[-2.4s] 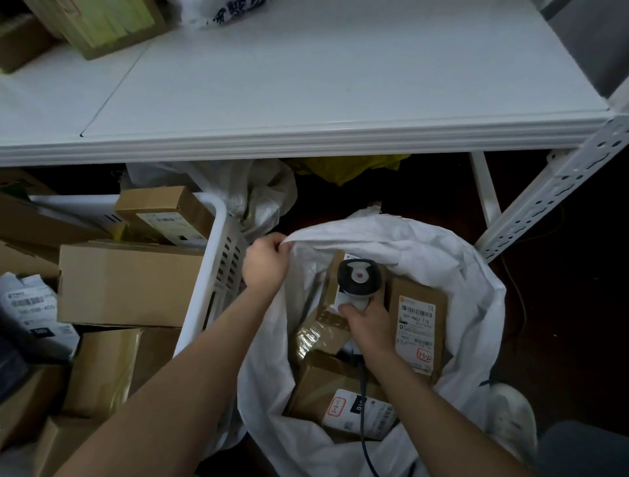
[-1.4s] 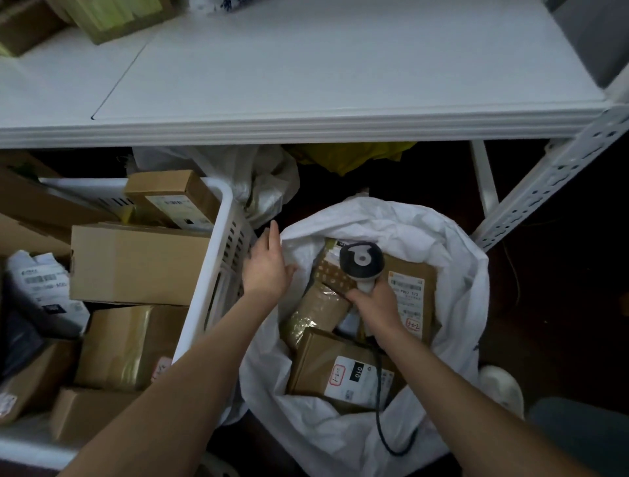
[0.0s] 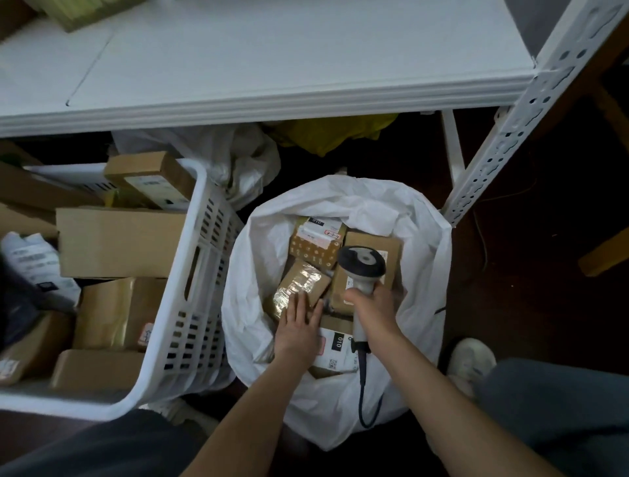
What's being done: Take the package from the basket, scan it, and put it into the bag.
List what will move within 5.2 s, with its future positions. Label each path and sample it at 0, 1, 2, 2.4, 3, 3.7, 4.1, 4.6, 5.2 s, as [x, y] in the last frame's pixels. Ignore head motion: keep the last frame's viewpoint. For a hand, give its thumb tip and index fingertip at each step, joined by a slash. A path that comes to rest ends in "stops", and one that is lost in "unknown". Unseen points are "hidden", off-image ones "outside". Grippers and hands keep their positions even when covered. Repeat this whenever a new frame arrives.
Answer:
handheld barcode scanner: [362, 283] [155, 291] [24, 309] [123, 260] [391, 308] [334, 442] [336, 436] [337, 441] [342, 441]
flat taped cardboard box with 12V4A and 060 labels: hidden outside outside outside [240, 345] [283, 329] [284, 323] [288, 318] [285, 317]
left hand: [320, 331]/[318, 293] [110, 308]/[89, 265] outside outside [196, 307]/[194, 280] [227, 302]/[224, 279] [228, 300]/[222, 277] [233, 295]/[225, 272] [231, 295]/[224, 272]
right hand: [344, 293]/[350, 283] [141, 317]/[139, 314] outside [56, 285]/[119, 246] [350, 308]/[360, 291] [296, 454]/outside [303, 448]/outside [308, 455]/outside [308, 458]/outside

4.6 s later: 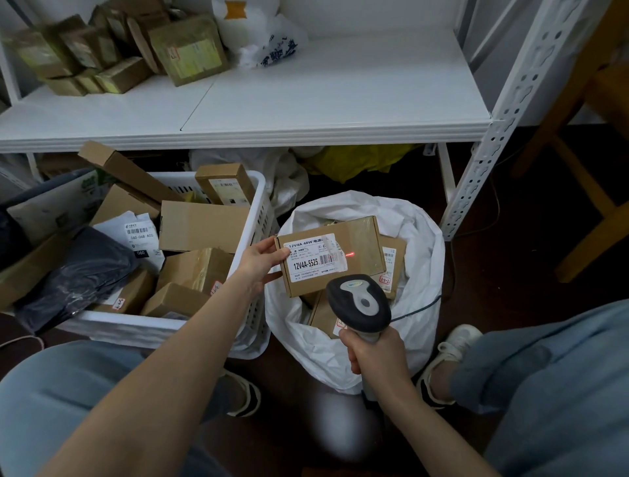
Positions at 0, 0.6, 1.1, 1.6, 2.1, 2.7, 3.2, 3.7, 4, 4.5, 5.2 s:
handheld barcode scanner: [362, 321] [365, 317] [404, 269] [407, 265] [404, 263] [373, 294] [376, 303] [375, 305] [373, 295] [381, 249] [267, 217]
flat taped cardboard box with 12V4A and 060 labels: [330, 256] [329, 253] [337, 229] [336, 226] [346, 243] [342, 242] [344, 249] [344, 251] [343, 251] [365, 292] [367, 290]
left hand: [288, 252]/[280, 241] [287, 251]/[280, 240] [317, 258]/[324, 242] [324, 255]/[333, 233] [317, 235]/[312, 241] [320, 263]/[311, 252] [323, 268]/[314, 259] [323, 269]/[315, 260] [324, 266]/[311, 254] [342, 297]/[346, 289] [213, 229]/[207, 211]
right hand: [342, 333]/[350, 349] [343, 329]/[349, 345] [377, 263]/[382, 261] [379, 249]/[390, 253] [363, 255]/[384, 256] [347, 292]/[353, 316] [350, 305]/[358, 331] [351, 308]/[359, 334] [350, 297]/[356, 316] [362, 249]/[365, 255] [250, 219]/[251, 227]

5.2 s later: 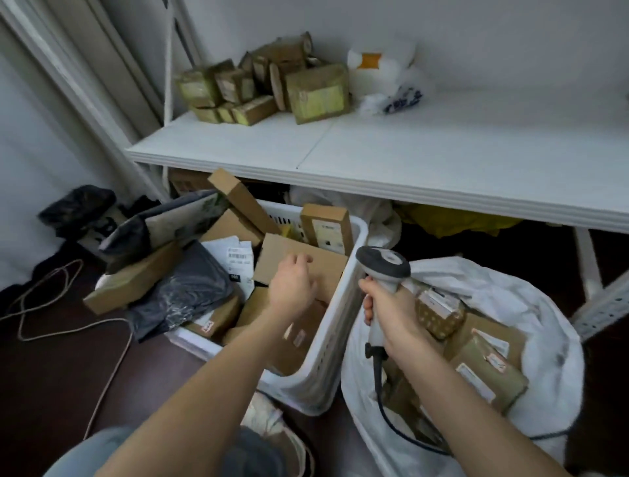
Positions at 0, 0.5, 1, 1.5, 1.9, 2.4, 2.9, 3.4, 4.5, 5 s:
handheld barcode scanner: [381, 285] [355, 274] [404, 277] [526, 337] [562, 378] [514, 472] outside [512, 476] [503, 345] [473, 336]
rectangular cardboard box with white shipping label: [300, 268] [301, 270] [309, 223] [447, 299] [443, 315] [432, 323] [430, 326] [430, 325] [421, 339] [401, 341]
left hand: [312, 277]/[310, 256] [292, 250]/[273, 243] [298, 246]/[297, 212] [437, 341]/[414, 300] [412, 340]/[412, 336] [409, 351]/[397, 333] [408, 356]/[395, 336] [408, 355]/[396, 336] [435, 356]/[436, 320] [410, 347]/[404, 327]
right hand: [361, 283]/[362, 293] [338, 271]/[338, 278] [377, 261]/[375, 268] [468, 317]/[480, 315] [522, 360]/[526, 355] [470, 464]/outside [470, 470]/outside [468, 469]/outside [475, 339]/[477, 347] [448, 331]/[450, 340]

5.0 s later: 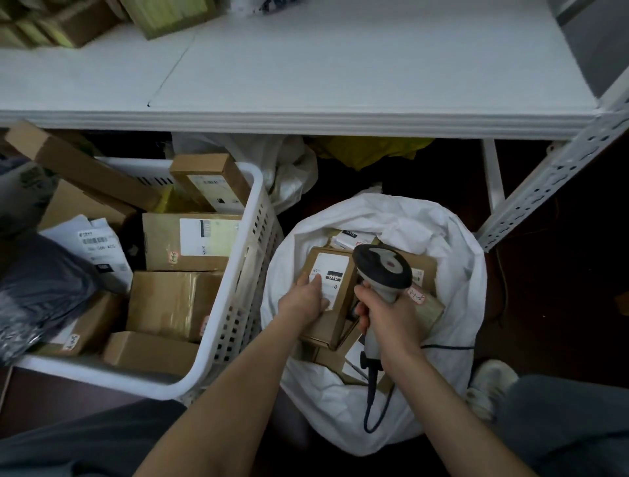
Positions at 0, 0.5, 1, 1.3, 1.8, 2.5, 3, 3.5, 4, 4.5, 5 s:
handheld barcode scanner: [380, 288] [286, 235] [294, 233] [333, 244] [454, 334] [462, 422] [423, 433] [420, 448] [424, 453] [414, 436] [453, 360]
rectangular cardboard box with white shipping label: [322, 295] [320, 309] stops
cardboard box with pale yellow label: [210, 184] [210, 184] [217, 188] [171, 136] [315, 282] [338, 309] [343, 333] [341, 330] [340, 333] [338, 336] [323, 291]
left hand: [330, 301]/[323, 279] [222, 213]/[218, 187] [202, 184]/[208, 154] [147, 96]/[136, 60] [247, 176]/[249, 159] [306, 315]/[298, 286] [314, 334]/[305, 306] [312, 331]/[303, 305] [311, 331]/[303, 306] [310, 332]/[303, 308] [300, 282]/[281, 270]
right hand: [355, 287]/[356, 298] [259, 238]/[261, 243] [269, 235]/[268, 242] [297, 243]/[301, 242] [403, 333]/[407, 309] [410, 401]/[420, 456] [377, 429]/[377, 460] [372, 438]/outside [374, 441]/outside [370, 440]/[378, 473] [414, 347]/[415, 361]

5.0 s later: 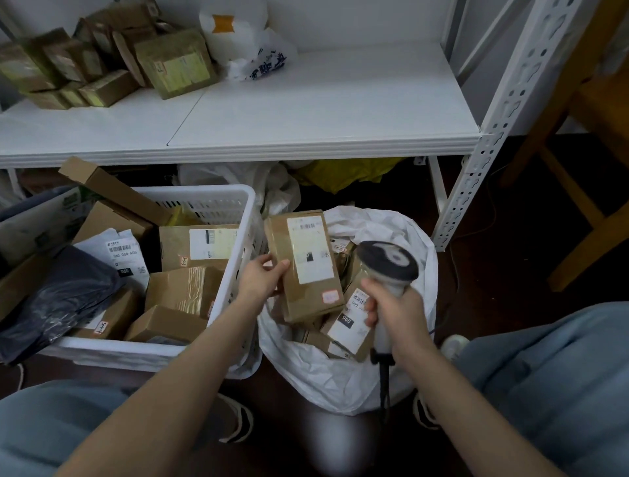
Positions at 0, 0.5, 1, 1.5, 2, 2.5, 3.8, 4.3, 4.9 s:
handheld barcode scanner: [386, 285] [402, 243] [389, 252] [381, 254] [308, 243] [196, 229] [374, 238] [371, 297] [362, 325]
cardboard box with pale yellow label: [304, 265] [346, 254] [354, 265] [352, 263] [348, 273] stops
flat cardboard box with 12V4A label and pink sticker: [115, 192] [115, 192] [115, 192] [115, 192] [115, 192] [115, 192] [286, 206] [314, 232] [316, 247]
left hand: [287, 262]/[272, 258] [333, 240]/[323, 251] [357, 280]/[334, 245] [346, 265]/[329, 240] [266, 251]/[253, 232] [130, 215]/[99, 203] [207, 219]/[212, 215] [264, 258]/[265, 250] [275, 272]/[273, 264]
right hand: [362, 280]/[363, 290] [382, 241]/[386, 245] [371, 252]/[372, 256] [364, 259]/[367, 261] [291, 247]/[293, 253] [174, 236]/[178, 240] [335, 235]/[351, 234] [341, 298]/[348, 320] [336, 330]/[346, 354]

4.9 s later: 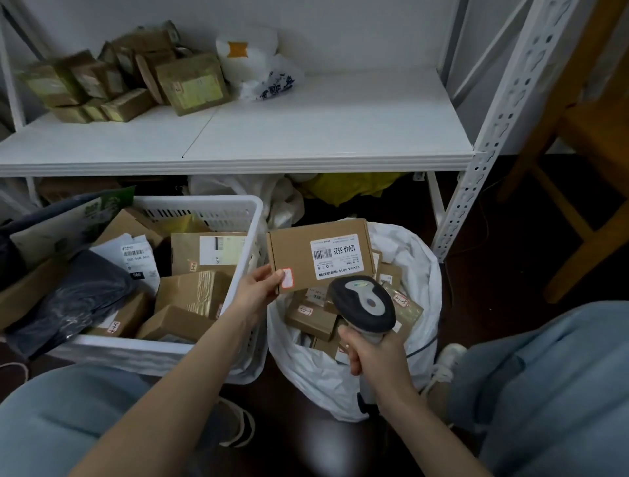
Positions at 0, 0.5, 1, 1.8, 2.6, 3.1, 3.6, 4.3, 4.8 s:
handheld barcode scanner: [365, 323] [402, 287] [371, 274] [375, 260] [361, 260] [360, 261] [352, 244] [353, 248] [345, 271]
large white woven bag: [355, 322] [355, 322] [355, 322] [355, 322] [355, 322] [355, 322] [360, 304] [363, 280] [365, 304]
flat cardboard box with 12V4A label and pink sticker: [320, 255] [343, 258] [337, 273] [329, 260] [303, 273] [315, 273] [316, 282] stops
left hand: [282, 276]/[280, 269] [316, 284]/[313, 260] [322, 306]/[314, 273] [304, 252]/[306, 262] [305, 287]/[291, 271] [308, 274]/[305, 268] [329, 225]/[316, 209] [327, 204]/[328, 199] [276, 253]/[278, 263]
right hand: [340, 328]/[349, 349] [378, 288]/[381, 297] [351, 266]/[361, 275] [357, 257]/[366, 257] [346, 262]/[352, 260] [342, 259]/[352, 255] [334, 243]/[342, 241] [334, 247]/[345, 249] [324, 269]/[339, 266]

